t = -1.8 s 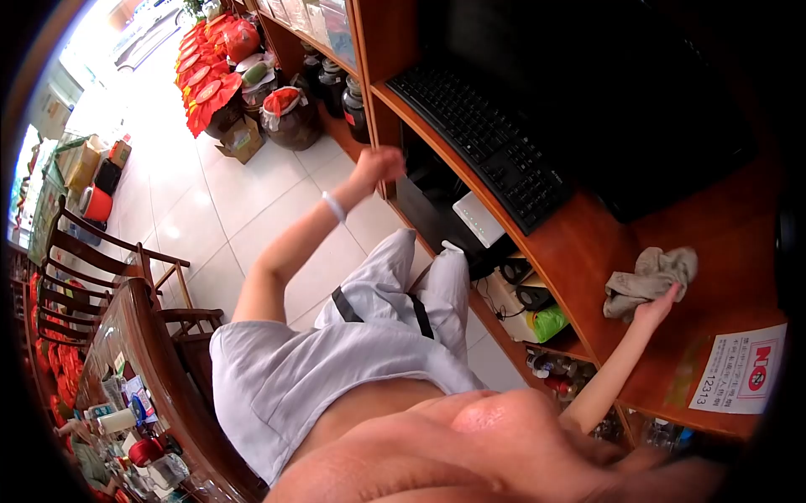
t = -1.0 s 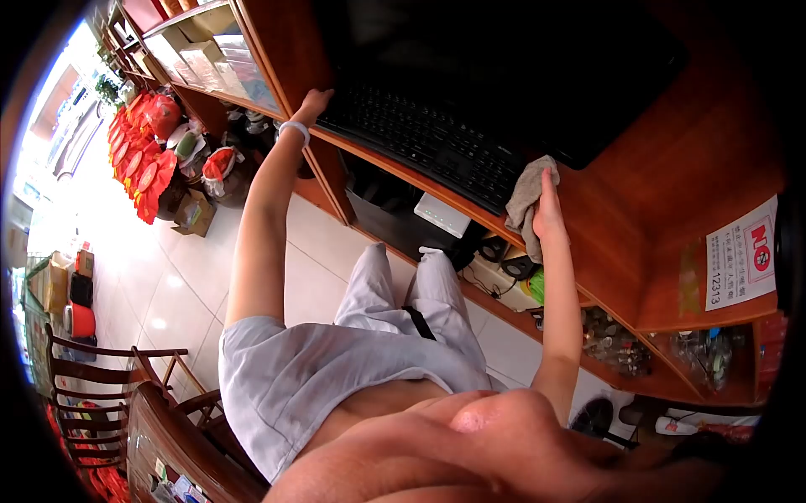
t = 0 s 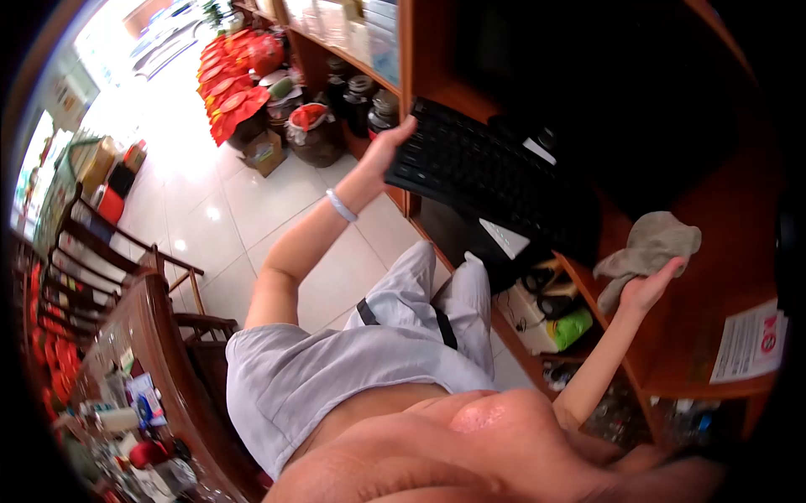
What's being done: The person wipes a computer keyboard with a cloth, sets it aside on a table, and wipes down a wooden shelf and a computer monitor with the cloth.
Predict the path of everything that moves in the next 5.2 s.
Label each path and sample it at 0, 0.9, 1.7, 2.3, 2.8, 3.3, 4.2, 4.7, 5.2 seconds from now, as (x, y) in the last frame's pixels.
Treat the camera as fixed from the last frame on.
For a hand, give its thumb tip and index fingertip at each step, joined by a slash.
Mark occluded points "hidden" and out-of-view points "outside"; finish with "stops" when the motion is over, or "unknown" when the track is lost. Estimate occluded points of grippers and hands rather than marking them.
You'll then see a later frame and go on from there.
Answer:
black computer keyboard: (494, 179) (490, 209) (539, 220) (530, 219) (554, 224) (530, 216) (518, 218) stops
gray-beige cloth: (649, 249) (592, 255) (478, 209) (619, 293) (526, 214) (565, 247) (586, 257) (566, 259) (580, 302)
left hand: (413, 119)/(431, 129) (447, 173)/(463, 183) (428, 183)/(458, 176) (439, 170)/(462, 180) (448, 174)/(477, 187) (451, 177)/(478, 188) (432, 171)/(451, 180) (432, 173)/(447, 182) (417, 178)/(435, 187)
right hand: (684, 262)/(673, 239) (602, 235)/(608, 233) (414, 232)/(425, 202) (641, 269)/(642, 279) (503, 239)/(513, 213) (532, 260)/(540, 251) (581, 254)/(580, 251) (572, 252)/(580, 254) (620, 261)/(620, 273)

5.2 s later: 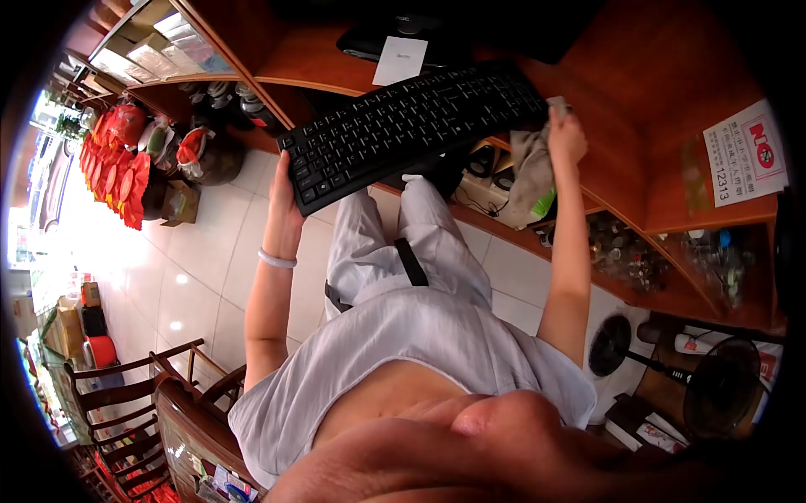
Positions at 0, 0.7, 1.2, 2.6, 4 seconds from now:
black computer keyboard: (413, 127) (412, 133) (418, 131) (397, 119) (429, 104)
gray-beige cloth: (531, 170) (523, 159) (545, 164) (365, 174) (367, 137)
right hand: (554, 109)/(561, 121) (550, 131)/(549, 138) (578, 134)/(578, 129) (351, 189)/(353, 176) (303, 172)/(301, 144)

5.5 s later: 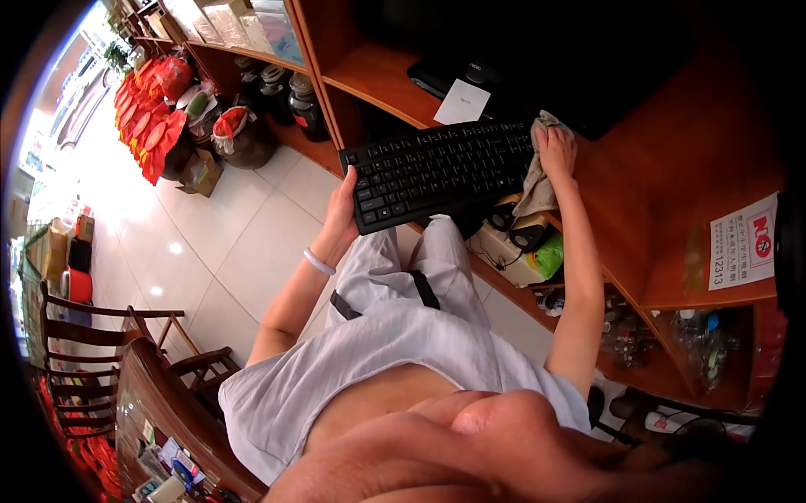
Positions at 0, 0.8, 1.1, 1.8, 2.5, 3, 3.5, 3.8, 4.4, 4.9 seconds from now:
black computer keyboard: (447, 170) (447, 170) (444, 172) (450, 172) (447, 170) (451, 174) (475, 168) (450, 175) (437, 180) (443, 173)
gray-beige cloth: (540, 170) (542, 178) (536, 165) (561, 240) (533, 189) (598, 218) (407, 162) (447, 165) (416, 177) (382, 191)
left hand: (351, 166)/(377, 171) (343, 170)/(369, 173) (345, 169)/(369, 171) (342, 167)/(367, 169) (343, 170)/(369, 171) (342, 172)/(367, 175) (338, 174)/(366, 174) (334, 176)/(364, 179) stops
right hand: (537, 133)/(545, 126) (539, 134)/(546, 128) (525, 126)/(529, 116) (557, 206)/(561, 209) (524, 159)/(536, 168) (640, 188)/(627, 187) (377, 189)/(373, 168) (420, 170)/(417, 164) (398, 151)/(394, 133) (355, 186)/(371, 188)

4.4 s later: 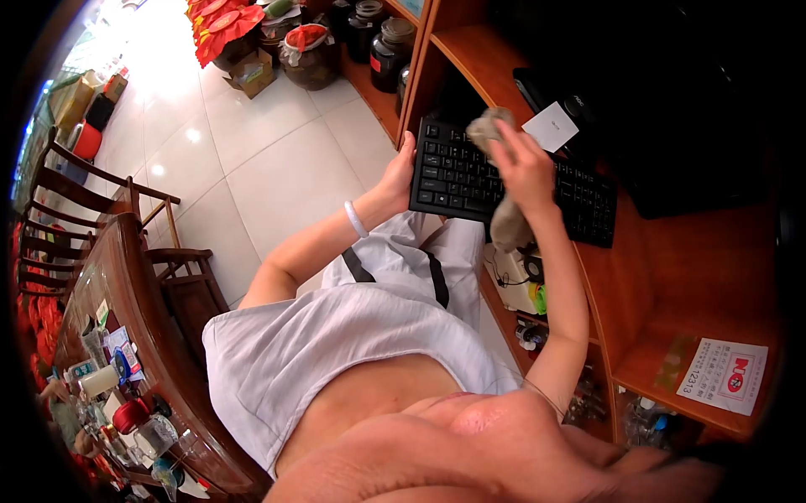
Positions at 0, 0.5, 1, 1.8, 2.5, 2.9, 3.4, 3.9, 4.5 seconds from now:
black computer keyboard: (510, 186) (519, 182) (514, 186) (520, 183) (525, 189) (519, 192) (551, 199) (513, 188) (527, 184)
gray-beige cloth: (501, 176) (462, 172) (459, 170) (463, 174) (462, 200) (592, 234) (509, 166) (589, 233) (488, 178)
left hand: (409, 132)/(445, 150) (411, 131)/(445, 146) (391, 122)/(445, 150) (388, 125)/(438, 147) (416, 134)/(447, 151) (421, 134)/(446, 148) (431, 141)/(455, 154) (416, 139)/(438, 152) (395, 141)/(416, 150)
right hand: (496, 144)/(500, 125) (439, 155)/(451, 163) (422, 168)/(433, 171) (424, 149)/(425, 143) (441, 210)/(441, 203) (605, 222)/(606, 220) (484, 162)/(488, 160) (609, 206)/(613, 203) (473, 132)/(481, 128)

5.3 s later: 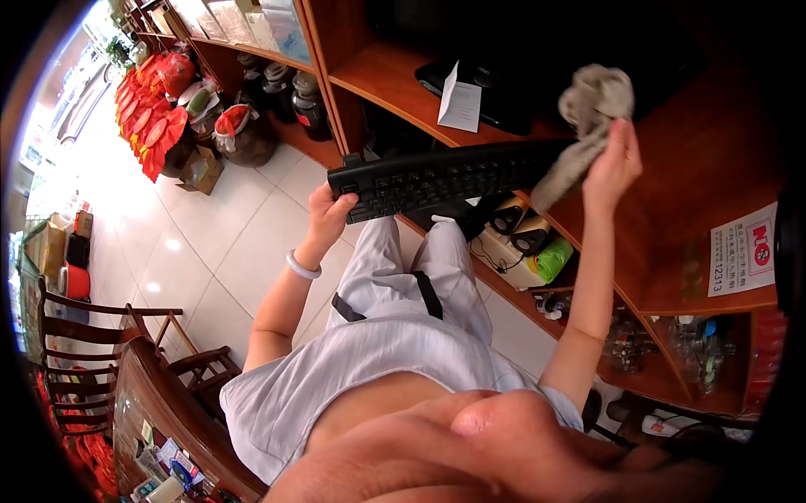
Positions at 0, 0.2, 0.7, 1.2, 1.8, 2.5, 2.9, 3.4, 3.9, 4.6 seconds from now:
black computer keyboard: (447, 177) (517, 170) (464, 182) (490, 183) (470, 191) (488, 180) (497, 182) (486, 189) (458, 227) (403, 240)
gray-beige cloth: (588, 119) (386, 119) (513, 174) (576, 160) (566, 204) (564, 207) (467, 224) (527, 281) (406, 162) (532, 194)
left hand: (352, 192)/(355, 180) (363, 197)/(363, 187) (359, 194)/(369, 180) (372, 210)/(381, 192) (344, 183)/(370, 181) (375, 184)/(401, 192) (391, 196)/(415, 205) (369, 190)/(395, 194) (323, 206)/(349, 211) (252, 202)/(277, 206)
right hand: (619, 122)/(609, 109) (399, 174)/(391, 155) (525, 138)/(528, 133) (624, 147)/(616, 140) (601, 176)/(592, 170) (603, 172)/(601, 158) (412, 249)/(407, 237) (516, 249)/(525, 233) (440, 215)/(443, 196) (560, 202)/(537, 181)

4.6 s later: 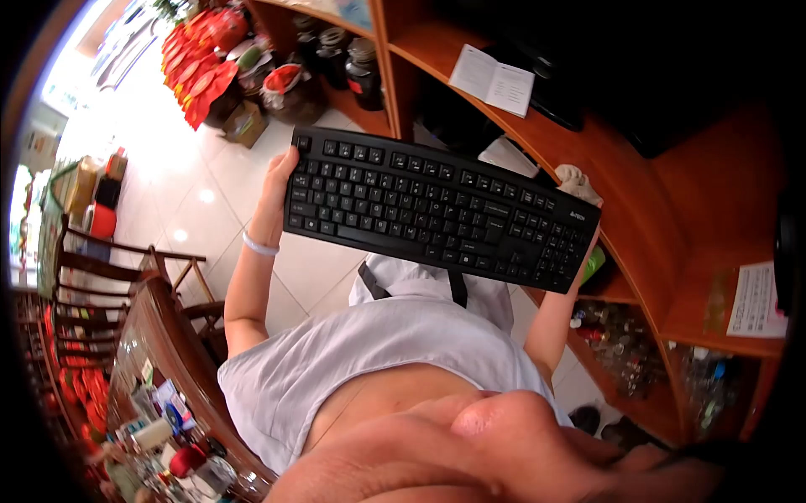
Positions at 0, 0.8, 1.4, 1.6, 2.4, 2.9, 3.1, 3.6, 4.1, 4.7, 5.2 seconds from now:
black computer keyboard: (441, 207) (283, 186) (255, 215) (252, 222) (141, 337) (145, 355) (149, 360) stops
gray-beige cloth: (577, 186) (464, 136) (293, 193) (357, 177) (431, 143) (442, 158) (452, 163) (448, 157) (550, 97) (463, 62) (450, 46)
left hand: (292, 148)/(317, 156) (174, 189)/(192, 184) (231, 186)/(236, 196) (195, 222)/(209, 229) (156, 380)/(157, 375) (165, 390)/(165, 382) (171, 391)/(169, 381) (181, 328)/(182, 318) (315, 207)/(321, 209) (350, 219)/(356, 220) (344, 217)/(350, 218)
right hand: (603, 199)/(583, 174) (504, 112)/(496, 106) (286, 149)/(289, 141) (348, 129)/(342, 125) (465, 79)/(452, 77) (473, 97)/(464, 98) (480, 106)/(471, 105) (479, 129)/(480, 126) (566, 68)/(560, 60) (446, 22)/(451, 20) (454, 12)/(461, 14)

